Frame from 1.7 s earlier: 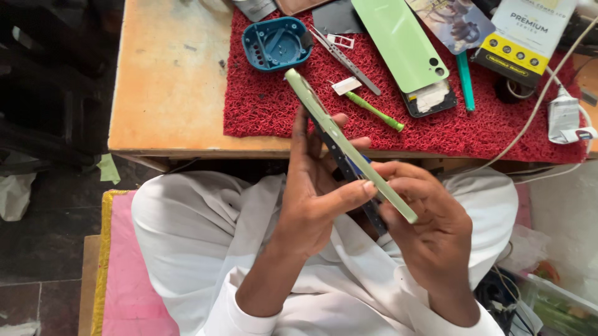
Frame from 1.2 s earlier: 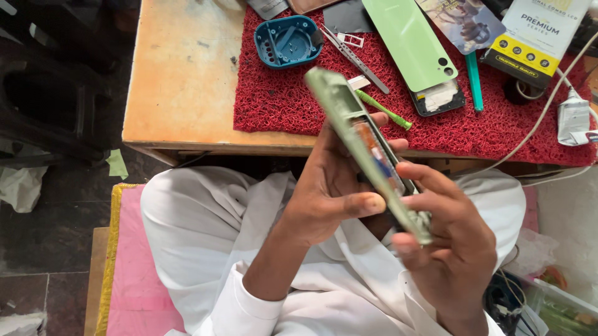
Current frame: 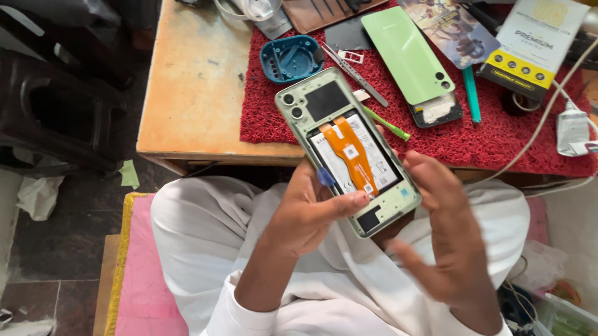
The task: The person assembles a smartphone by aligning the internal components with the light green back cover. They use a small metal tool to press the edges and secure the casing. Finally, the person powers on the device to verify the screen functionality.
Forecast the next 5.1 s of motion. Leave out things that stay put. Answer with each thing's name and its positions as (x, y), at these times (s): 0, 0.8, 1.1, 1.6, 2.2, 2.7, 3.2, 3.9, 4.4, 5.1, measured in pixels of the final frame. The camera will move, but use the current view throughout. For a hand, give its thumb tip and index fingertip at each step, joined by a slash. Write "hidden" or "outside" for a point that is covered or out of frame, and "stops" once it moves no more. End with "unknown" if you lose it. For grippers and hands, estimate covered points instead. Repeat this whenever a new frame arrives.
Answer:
smartphone with light green frame: (348, 152) (341, 141) (378, 110) (384, 127) (378, 165) (294, 89) (284, 119) (285, 113) (292, 97) (359, 102)
left hand: (363, 200)/(358, 146) (364, 218)/(359, 171) (367, 204)/(369, 178) (355, 209)/(361, 198) (327, 188)/(333, 171) (258, 92)/(265, 74) (255, 121)/(257, 109) (274, 112)/(269, 107) (260, 113)/(259, 105) (327, 122)/(325, 87)
right hand: (396, 228)/(411, 181) (409, 210)/(394, 194) (414, 197)/(400, 192) (428, 177)/(413, 162) (440, 118)/(419, 99) (347, 70)/(340, 56) (325, 115)/(322, 101) (300, 116)/(301, 109) (335, 96)/(336, 79) (435, 75)/(423, 64)

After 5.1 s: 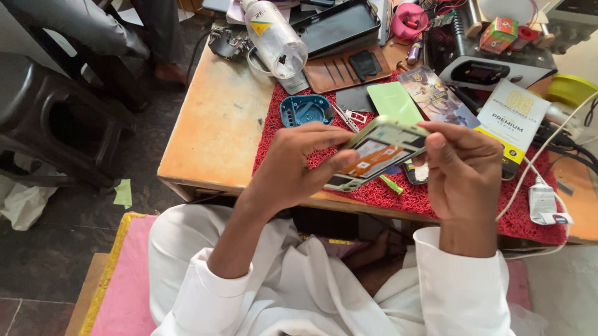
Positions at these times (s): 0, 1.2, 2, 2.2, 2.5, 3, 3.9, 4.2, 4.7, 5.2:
smartphone with light green frame: (376, 155) (329, 167) (329, 163) (335, 161) (337, 162) (340, 160) (341, 160) (344, 167) (336, 164) (339, 163)
left hand: (349, 168)/(350, 140) (314, 182)/(313, 164) (327, 172)/(319, 156) (325, 164)/(319, 149) (327, 163)/(324, 149) (330, 171)/(325, 154) (342, 162)/(327, 151) (343, 175)/(336, 158) (343, 169)/(335, 155) (338, 168)/(333, 155)
right hand: (438, 141)/(428, 132) (357, 181)/(360, 168) (340, 173)/(345, 157) (368, 172)/(361, 156) (374, 175)/(369, 160) (366, 178)/(368, 163) (361, 178)/(361, 166) (365, 188)/(355, 172) (356, 193)/(353, 174) (349, 177)/(351, 163)

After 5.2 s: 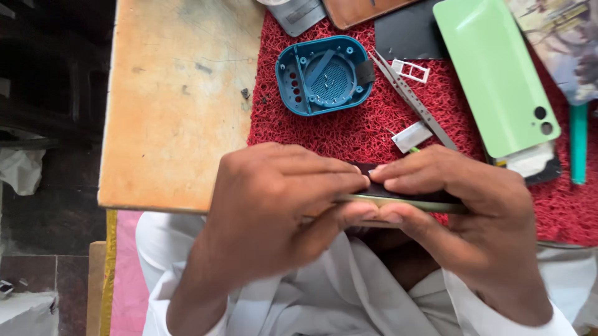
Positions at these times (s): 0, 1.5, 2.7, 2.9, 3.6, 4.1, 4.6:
smartphone with light green frame: (372, 191) (362, 203) (374, 188) (371, 180) (383, 175) (377, 176) (363, 163)
left hand: (369, 214)/(360, 184) (343, 225)/(335, 205) (382, 217)/(372, 194) (388, 211)/(378, 191) (371, 185)/(359, 160) (348, 183)/(356, 175) (362, 159)/(362, 149)
right hand: (389, 212)/(392, 183) (405, 224)/(402, 200) (390, 221)/(404, 190) (382, 222)/(396, 187) (405, 182)/(426, 157) (424, 179)/(423, 165) (394, 171)/(385, 142)

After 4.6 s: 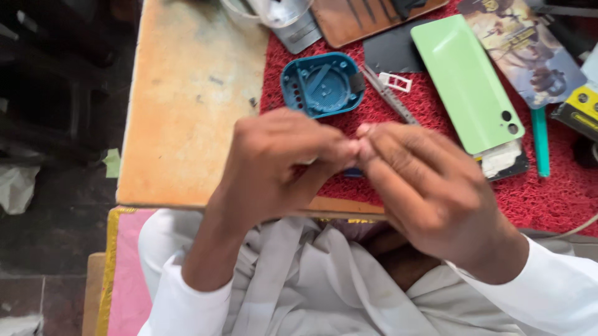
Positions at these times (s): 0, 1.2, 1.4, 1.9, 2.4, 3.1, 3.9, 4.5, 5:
smartphone with light green frame: (355, 159) (376, 305) (330, 258) (319, 266) (301, 290) (320, 292) (322, 287) (327, 287) (337, 283)
left hand: (354, 155)/(354, 146) (322, 291)/(321, 264) (286, 247)/(278, 226) (264, 252)/(259, 232) (159, 250)/(290, 208) (205, 224)/(344, 221) (234, 207)/(359, 222) (250, 198)/(369, 214) (265, 207)/(372, 217)
right hand: (381, 165)/(373, 140) (387, 293)/(343, 280) (427, 295)/(389, 253) (403, 276)/(394, 250) (359, 327)/(359, 244) outside/(365, 246) outside/(344, 248) (356, 311)/(327, 285) (348, 307)/(333, 266)

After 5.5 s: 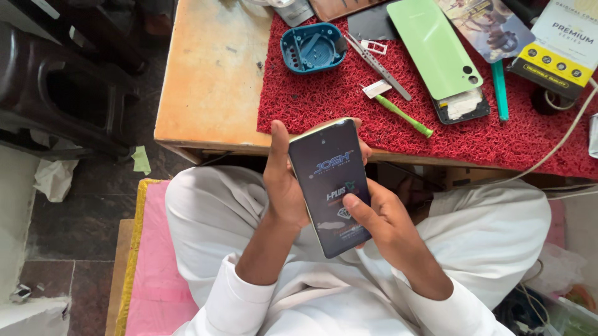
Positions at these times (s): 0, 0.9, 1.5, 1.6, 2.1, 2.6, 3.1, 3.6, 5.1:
smartphone with light green frame: (334, 188) (334, 189) (335, 192) (335, 191) (339, 190) (342, 187) (344, 185) (350, 188) (355, 172)
left hand: (272, 125)/(355, 125) (317, 157)/(321, 109) (300, 121)/(326, 117) (308, 129)/(325, 119) (321, 156)/(323, 114) (331, 161)/(324, 109) (331, 157)/(324, 104) (336, 171)/(331, 109) (332, 169)/(343, 119)
right hand: (348, 198)/(335, 197) (362, 241)/(342, 188) (364, 253)/(344, 185) (364, 254)/(344, 186) (370, 249)/(347, 188) (373, 244)/(350, 184) (390, 196)/(346, 180) (360, 233)/(351, 175) (384, 224)/(363, 163)

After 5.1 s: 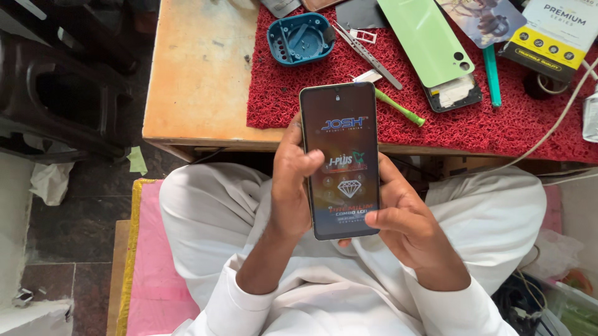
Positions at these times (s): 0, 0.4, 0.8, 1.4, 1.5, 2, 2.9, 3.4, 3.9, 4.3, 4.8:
left hand: (315, 158)/(326, 107) (302, 136)/(325, 99) (300, 138)/(319, 99) (305, 142)/(322, 104) (305, 142)/(323, 102) (311, 146)/(326, 102) (316, 149)/(326, 102) stops
right hand: (371, 212)/(350, 152) (366, 221)/(354, 146) (368, 220)/(358, 143) (335, 212)/(357, 143) (334, 212)/(356, 142) (339, 212)/(362, 140) (339, 214)/(361, 140) (346, 212)/(362, 138) (344, 209)/(361, 140) (354, 192)/(359, 147) (339, 210)/(359, 141)

